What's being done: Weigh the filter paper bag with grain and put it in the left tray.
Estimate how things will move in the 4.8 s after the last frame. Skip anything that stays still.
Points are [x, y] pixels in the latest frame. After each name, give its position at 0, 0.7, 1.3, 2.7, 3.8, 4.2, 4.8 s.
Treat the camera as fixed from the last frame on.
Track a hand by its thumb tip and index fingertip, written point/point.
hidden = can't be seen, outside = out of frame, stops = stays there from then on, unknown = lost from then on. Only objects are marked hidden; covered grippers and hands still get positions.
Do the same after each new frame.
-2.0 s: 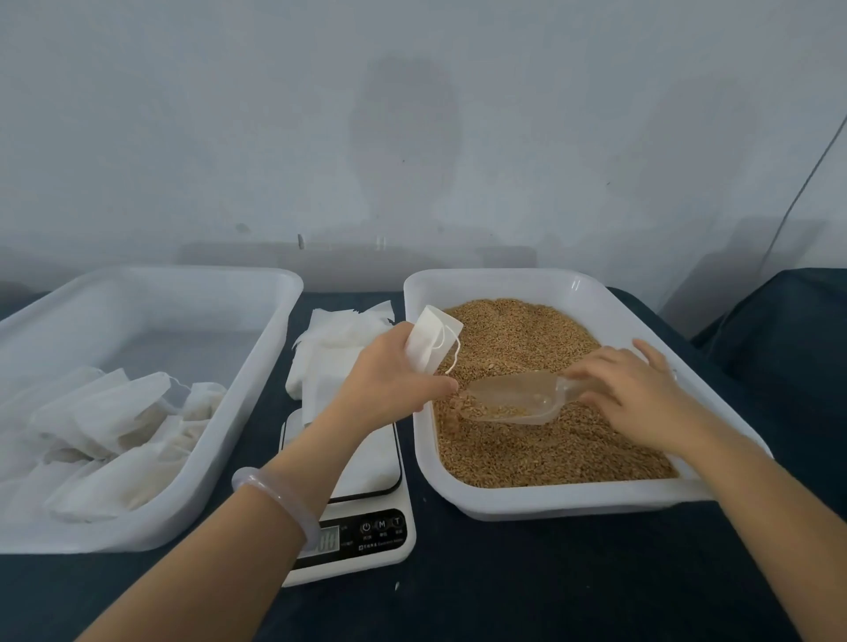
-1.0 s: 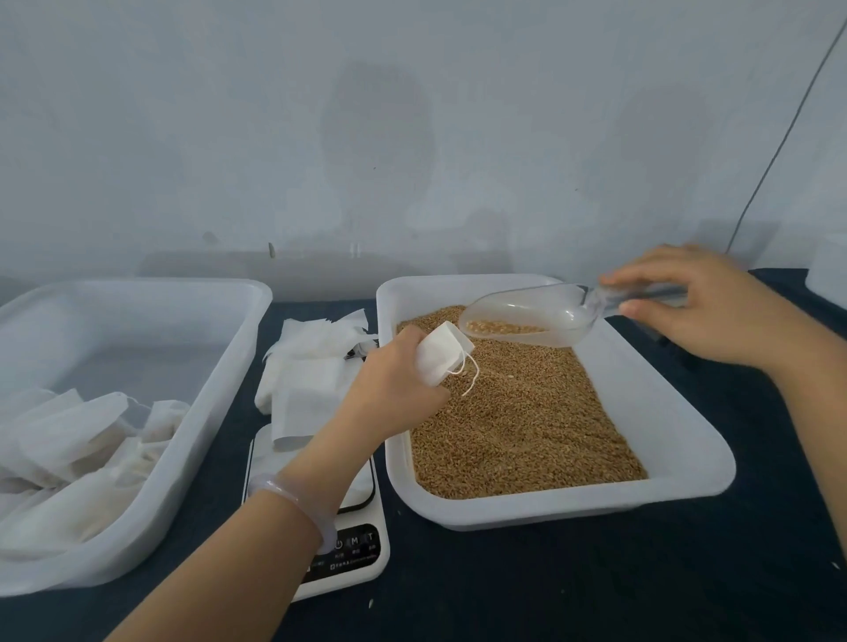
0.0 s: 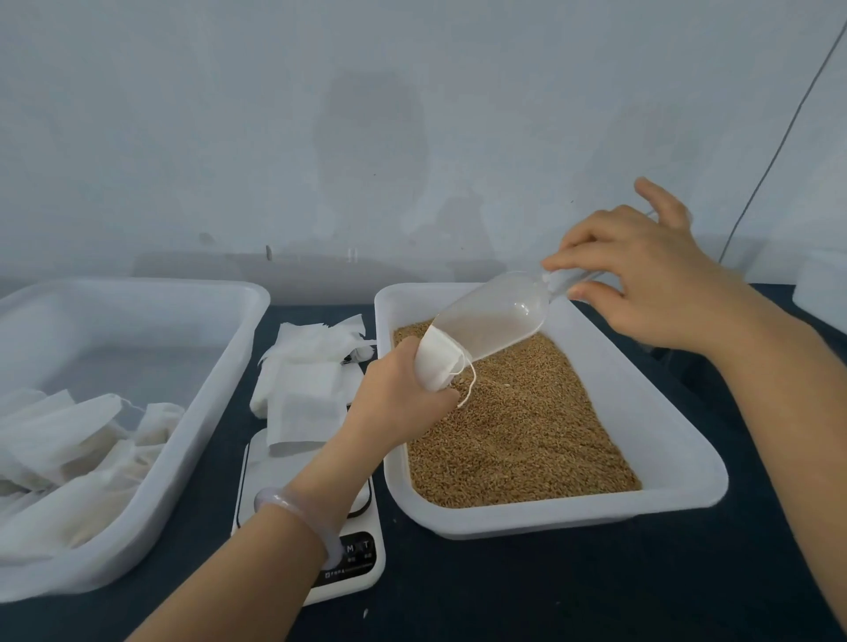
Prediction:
white filter paper bag with drawstring: [441, 359] [344, 379] [302, 396] [302, 445] [299, 437] stops
clear plastic scoop: [513, 307] [486, 426] [496, 430] stops
left hand: [453, 384]/[431, 353] [353, 336]/[391, 347] [307, 365]/[349, 343] [277, 448]/[263, 460] [294, 433]/[287, 414] stops
right hand: [576, 287]/[541, 267] [526, 425]/[510, 407] [309, 424]/[302, 399] [316, 449]/[329, 456] [297, 467]/[313, 424] [298, 468]/[325, 432] [299, 469]/[331, 438]

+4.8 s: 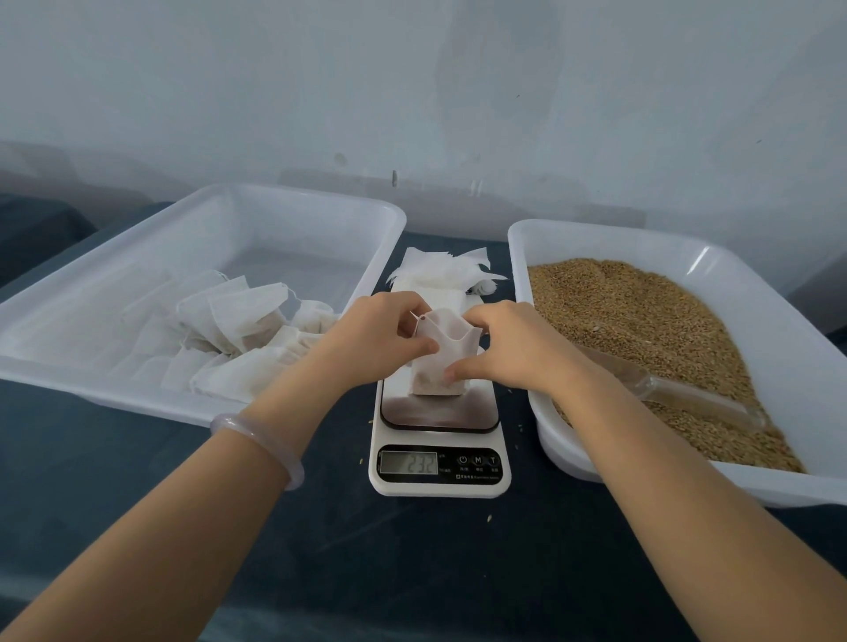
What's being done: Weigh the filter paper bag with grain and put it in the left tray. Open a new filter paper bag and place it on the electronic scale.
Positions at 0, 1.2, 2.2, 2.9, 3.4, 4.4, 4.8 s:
white filter paper bag with drawstring: [443, 351] [449, 336] [488, 306] [554, 293] [608, 304] [597, 299] [602, 305]
clear plastic scoop: [642, 385] [642, 385] [638, 363] [751, 314] [809, 298] [785, 298] [748, 255]
left hand: [434, 343]/[433, 329] [471, 382]/[475, 319] [508, 350]/[507, 322] [551, 317]/[554, 299] [618, 279]/[618, 311] [630, 329]/[612, 292] [637, 329]/[605, 307]
right hand: [440, 379]/[472, 357] [448, 331]/[475, 339] [678, 365]/[658, 332] [816, 342]/[805, 293] outside outside/[828, 266] [819, 230]/[791, 189]

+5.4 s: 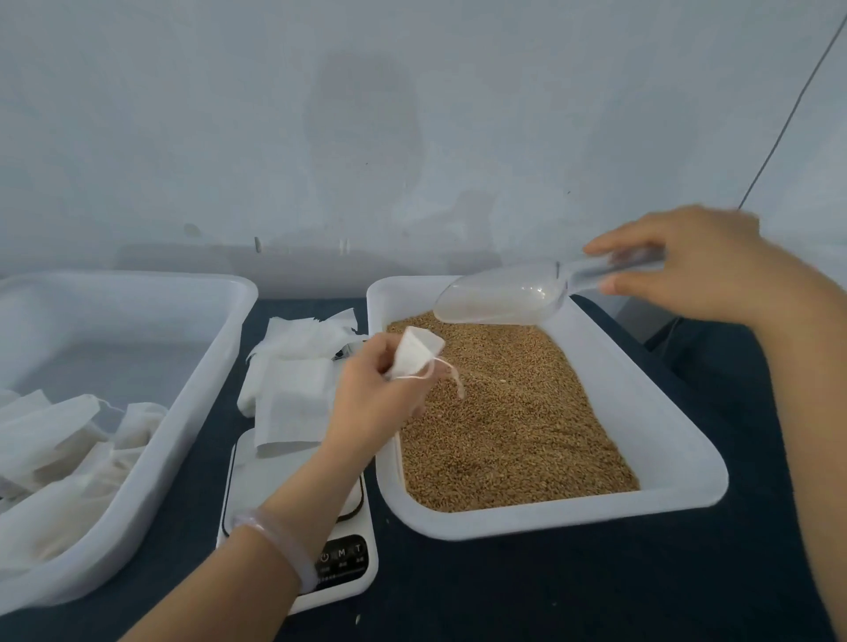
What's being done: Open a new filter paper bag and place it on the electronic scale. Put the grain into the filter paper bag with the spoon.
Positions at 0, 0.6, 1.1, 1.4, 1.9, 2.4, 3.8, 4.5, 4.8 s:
white filter paper bag with drawstring: [414, 355] [295, 416] [281, 423] [288, 448] [292, 455] [295, 452] [287, 446] [290, 452] [290, 454]
clear plastic scoop: [527, 290] [490, 427] stops
left hand: [433, 361]/[418, 352] [309, 379]/[315, 430] [272, 447]/[250, 438] [251, 443]/[239, 457] [263, 449]/[266, 463] [267, 455]/[262, 454] [259, 450]/[275, 436] [273, 456]/[278, 445] [260, 452]/[276, 448]
right hand: [585, 287]/[571, 256] [412, 393]/[411, 357] [295, 429]/[320, 430] [302, 440]/[325, 447] [313, 445]/[324, 450] [304, 461]/[320, 449] [292, 462]/[318, 430] [308, 438]/[323, 440] [309, 439]/[333, 442]

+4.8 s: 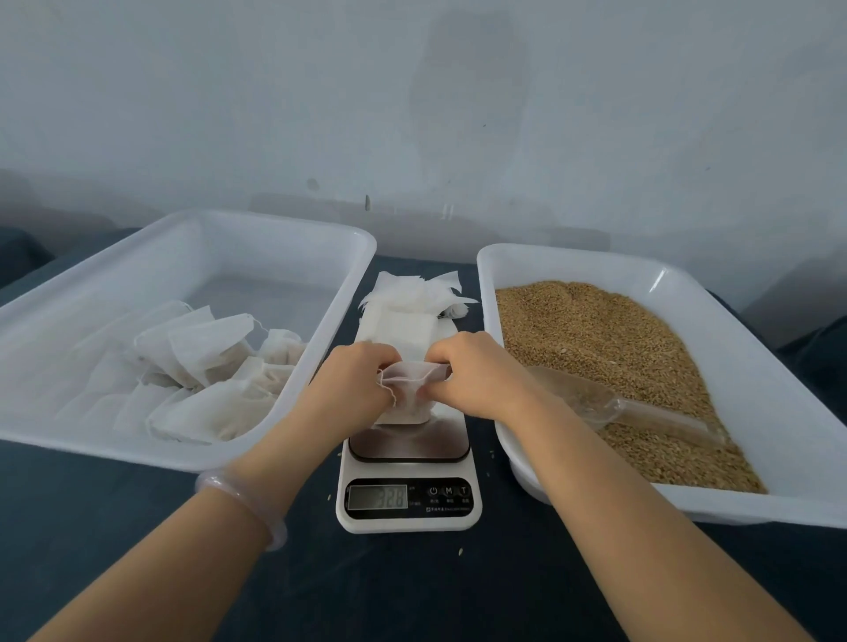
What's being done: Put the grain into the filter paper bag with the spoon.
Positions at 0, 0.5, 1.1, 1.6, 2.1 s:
white filter paper bag with drawstring: [409, 392] [381, 328] [205, 292] [205, 321] [198, 336]
left hand: [381, 386]/[397, 384] [388, 345]/[395, 310] [190, 318]/[185, 309] [206, 336]/[203, 337] [185, 339]/[178, 338]
right hand: [425, 382]/[450, 388] [376, 331]/[387, 326] [219, 285]/[226, 266] [213, 351]/[226, 345] [216, 360]/[204, 340]

